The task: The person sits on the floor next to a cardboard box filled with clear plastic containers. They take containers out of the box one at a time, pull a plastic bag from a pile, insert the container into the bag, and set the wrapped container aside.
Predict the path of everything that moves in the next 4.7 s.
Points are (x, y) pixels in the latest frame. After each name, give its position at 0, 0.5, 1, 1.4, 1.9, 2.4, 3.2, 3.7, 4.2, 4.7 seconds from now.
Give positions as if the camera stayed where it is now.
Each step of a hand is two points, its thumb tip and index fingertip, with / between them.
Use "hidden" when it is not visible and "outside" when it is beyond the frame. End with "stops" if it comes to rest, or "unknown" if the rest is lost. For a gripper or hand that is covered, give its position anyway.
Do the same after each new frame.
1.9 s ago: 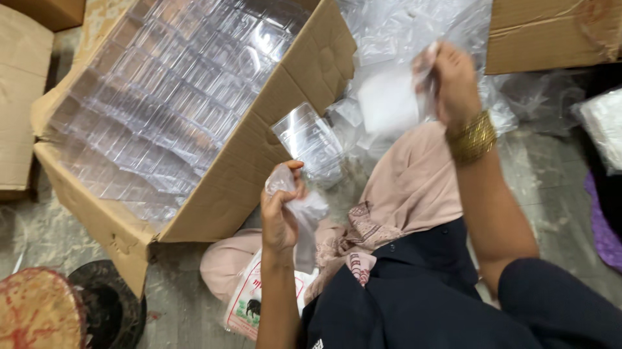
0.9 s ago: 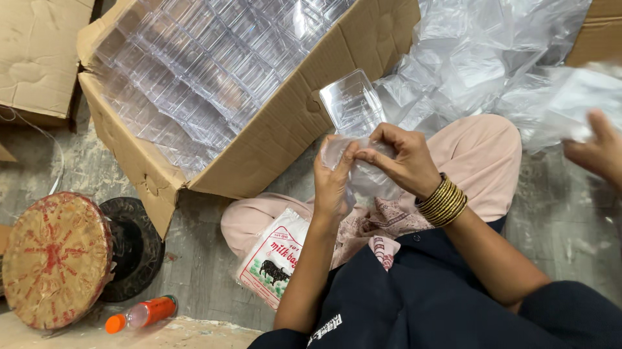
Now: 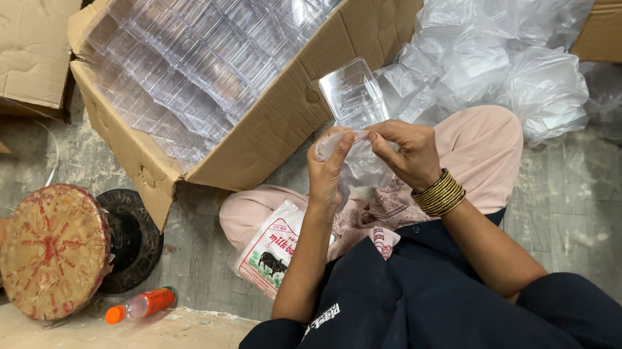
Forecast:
bunch of thin clear plastic bags: (348, 163) (356, 198) (295, 124) (301, 120) (309, 128) (277, 176) (321, 173) (324, 188) (347, 172) (350, 171)
clear plastic container: (350, 92) (350, 92) (350, 92) (350, 92) (350, 92) (353, 108) (357, 145) (369, 169) (426, 178) hidden
thin clear plastic bag: (365, 163) (383, 169) (358, 131) (358, 134) (364, 138) (345, 147) (345, 165) (356, 182) (396, 185) hidden
left hand: (349, 136)/(351, 135) (362, 156)/(363, 171) (363, 88)/(337, 63) (369, 80)/(341, 68) (366, 82)/(362, 82) (331, 114)/(306, 112) (330, 121)/(331, 117) (347, 141)/(339, 145) (366, 139)/(367, 139) (341, 161)/(352, 139)
right hand: (372, 135)/(368, 129) (417, 110)/(400, 110) (385, 107)/(384, 95) (383, 112)/(382, 98) (381, 119)/(379, 104) (371, 128)/(368, 99) (374, 137)/(359, 102) (380, 150)/(363, 132) (425, 139)/(415, 134) (486, 9)/outside

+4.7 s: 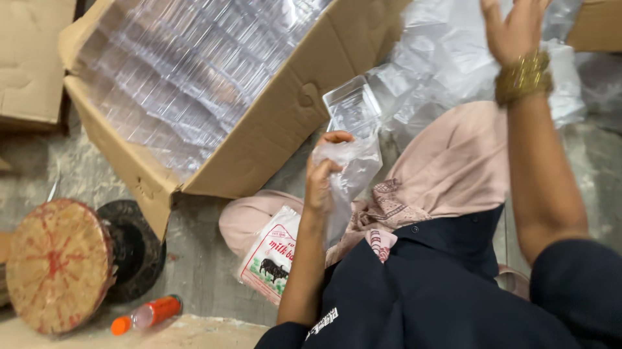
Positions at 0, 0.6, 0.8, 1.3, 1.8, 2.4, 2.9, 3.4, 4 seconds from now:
bunch of thin clear plastic bags: (345, 174) (340, 181) (340, 182) (335, 183) (337, 184) (292, 140) (292, 135) (322, 127) (294, 142)
clear plastic container: (350, 105) (350, 105) (350, 105) (350, 105) (350, 105) (350, 105) (352, 101) (373, 120) (349, 159)
thin clear plastic bag: hidden (355, 177) (355, 178) (352, 173) (355, 177) (363, 144) (352, 139) (347, 145) (327, 162)
left hand: (336, 165)/(346, 142) (344, 147)/(344, 146) (343, 148)/(342, 143) (346, 148)/(342, 150) (344, 150)/(347, 148) (350, 126)/(343, 104) (357, 97)/(335, 83) (344, 85)/(344, 91) (311, 126)/(312, 124)
right hand: (475, 4)/outside (364, 140)/(364, 149) (361, 147)/(362, 149) (362, 149)/(363, 148) (362, 150)/(362, 148) (390, 125)/(385, 105) (371, 121)/(368, 110) (381, 119)/(377, 90) (366, 136)/(352, 123)

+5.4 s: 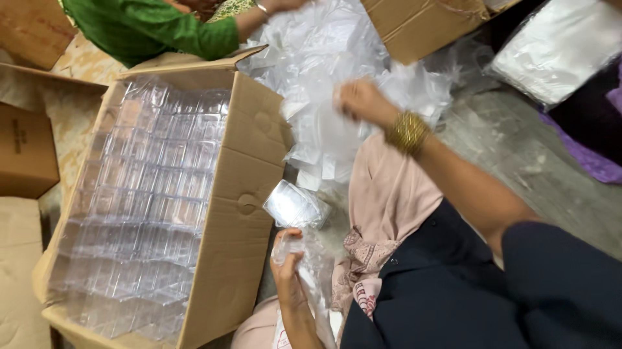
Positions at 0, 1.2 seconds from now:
left hand: (299, 252)/(298, 232) (294, 228)/(299, 227)
right hand: (341, 96)/(342, 109) (307, 218)/(310, 218)

